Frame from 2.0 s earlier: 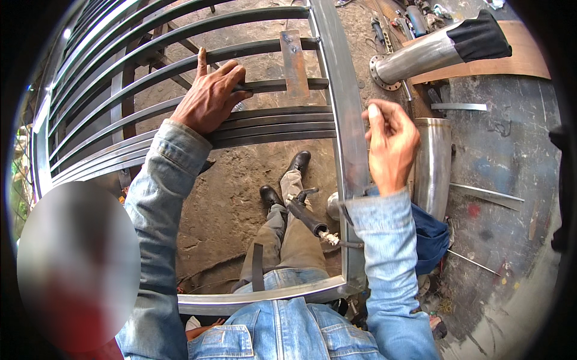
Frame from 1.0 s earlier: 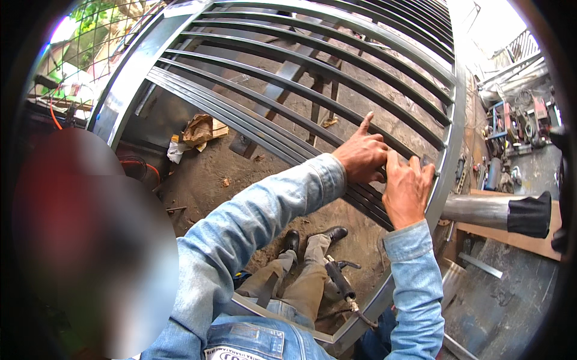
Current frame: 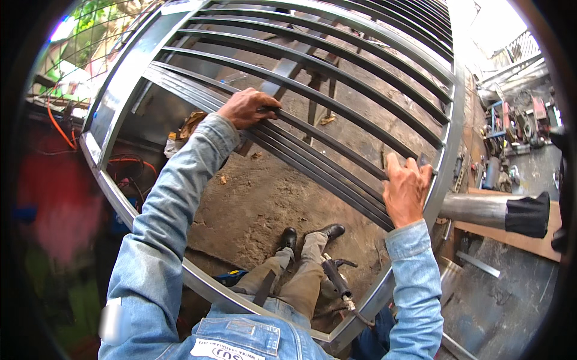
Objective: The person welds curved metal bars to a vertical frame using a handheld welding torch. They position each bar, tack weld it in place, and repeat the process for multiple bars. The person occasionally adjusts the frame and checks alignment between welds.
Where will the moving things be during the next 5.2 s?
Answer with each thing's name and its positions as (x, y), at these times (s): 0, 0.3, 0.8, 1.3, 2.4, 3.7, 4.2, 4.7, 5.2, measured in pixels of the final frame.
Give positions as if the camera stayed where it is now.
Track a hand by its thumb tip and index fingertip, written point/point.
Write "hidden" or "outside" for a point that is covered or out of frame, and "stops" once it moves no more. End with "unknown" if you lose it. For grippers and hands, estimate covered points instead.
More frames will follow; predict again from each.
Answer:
welding electrode holder: (335, 275) (335, 275) (335, 275) (335, 275) (335, 275) (348, 282) (409, 336) (398, 313) (396, 308)
rusty flat metal plate: (422, 166) (419, 164) (415, 166) (413, 180) stops
dark steel bar: (293, 121) (304, 126) (365, 160) stops
left hand: (271, 117)/(277, 105) (277, 119)/(281, 108) (362, 166)/(364, 157) (360, 164)/(363, 153) (356, 162)/(361, 152) (362, 164)/(365, 153) (358, 163)/(362, 153) stops
right hand: (397, 175)/(393, 169) (393, 170)/(390, 168) (385, 171)/(386, 173) (420, 207)/(418, 205) (420, 204)/(421, 202) (348, 314)/(363, 299) (379, 340)/(389, 328) (372, 316)/(387, 312) (373, 313)/(380, 313)

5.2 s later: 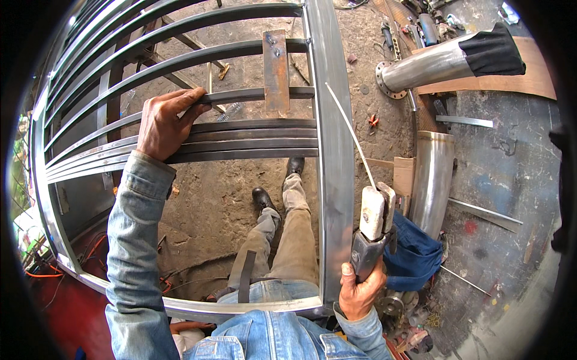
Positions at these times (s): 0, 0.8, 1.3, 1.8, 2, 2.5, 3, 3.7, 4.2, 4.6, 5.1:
left hand: (205, 107)/(204, 93) (204, 107)/(204, 92) (203, 107)/(203, 92) (204, 107)/(203, 92) (201, 107)/(203, 91) (205, 108)/(203, 98) (201, 106)/(202, 92) (194, 112)/(199, 96) (207, 109)/(205, 95) (198, 113)/(200, 96) (205, 111)/(204, 94)

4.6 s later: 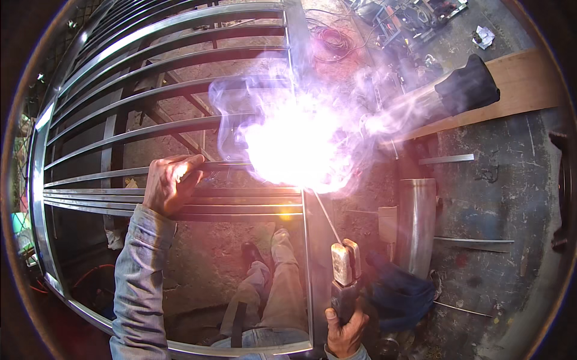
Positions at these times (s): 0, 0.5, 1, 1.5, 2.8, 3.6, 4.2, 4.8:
welding electrode holder: (344, 287) (346, 289) (345, 287) (363, 276) (348, 292) (346, 286) (345, 284) (354, 298)
right hand: (322, 309)/(339, 299) (325, 312)/(345, 295) (324, 309)/(344, 293) (358, 304)/(348, 293) (322, 295)/(344, 297) (325, 292)/(344, 293) (324, 292)/(344, 292) (328, 310)/(353, 295)

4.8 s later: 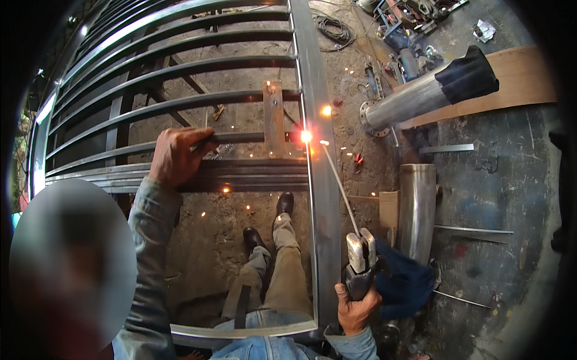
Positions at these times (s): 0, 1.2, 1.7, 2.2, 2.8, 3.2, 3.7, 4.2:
welding electrode holder: (360, 274) (279, 287) (288, 294) stops
dark steel bar: (221, 138) (148, 149) stops
bundle of dark steel bars: (218, 178) (218, 178) (162, 161) (156, 165) (160, 183) (133, 201) (140, 174) (231, 49)
left hand: (214, 145)/(212, 132) (104, 178)/(97, 179) (88, 160)/(97, 159) (88, 162)/(97, 161) (87, 170)/(95, 168) (70, 174)/(77, 171) (87, 93)/(94, 97) (184, 5)/(191, 6)
right hand: (334, 286)/(358, 273) (298, 301)/(291, 289) (258, 261)/(262, 244) (255, 152)/(253, 156) (259, 169)/(254, 170) (290, 203)/(272, 192) (282, 267)/(290, 239) (337, 191)/(353, 162)

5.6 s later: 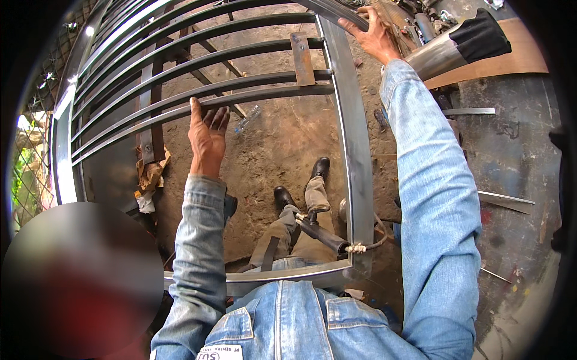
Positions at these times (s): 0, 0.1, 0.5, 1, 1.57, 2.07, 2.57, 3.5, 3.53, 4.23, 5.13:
rusty flat metal plate: (302, 59) (302, 59) (302, 59) (302, 56) (306, 56) (304, 89) (304, 94) stops
bundle of dark steel bars: (320, 5) (329, 11) (329, 21) stops
dark steel bar: (221, 101) (221, 101) (221, 115) (220, 117) (220, 117) (219, 118) (219, 121) (235, 120) (235, 120) (244, 117) (244, 117)
left hand: (196, 102)/(205, 104) (194, 101)/(203, 100) (198, 114)/(205, 116) (199, 114)/(208, 116) (201, 115)/(204, 116) (202, 115)/(211, 116) (201, 119)/(211, 119) (252, 134)/(240, 127) (258, 132)/(244, 120) (266, 122)/(255, 114) (267, 123)/(255, 115)
right hand: (344, 23)/(363, 13) (355, 21)/(372, 13) (312, 136)/(315, 133) (298, 53)/(316, 51) (294, 49)/(313, 35) (294, 86)/(314, 73) (296, 91)/(315, 82) (391, 182)/(392, 181) (389, 181)/(389, 180) (343, 112)/(339, 113) (341, 114)/(342, 112)

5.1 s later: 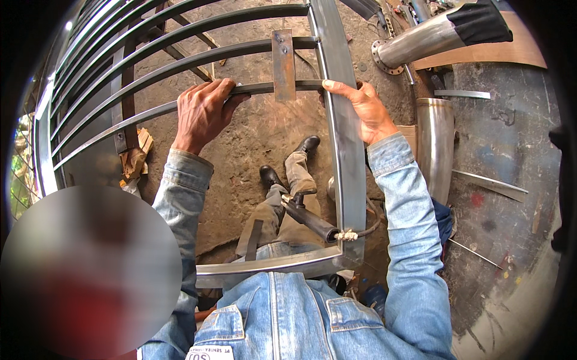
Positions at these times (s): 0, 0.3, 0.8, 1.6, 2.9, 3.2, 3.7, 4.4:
welding electrode holder: (308, 218) (308, 218) (308, 218) (308, 218) (290, 226) (375, 241) (380, 208) (372, 209)
dark steel bar: (218, 93) (205, 96) (182, 104) (180, 105) (211, 97) stops
right hand: (328, 86)/(330, 84) (331, 87)/(329, 83) (335, 85)/(335, 84) (335, 83)/(334, 82) (320, 243)/(318, 226) (367, 262)/(382, 238) (354, 221)/(381, 204) (352, 219)/(368, 210)

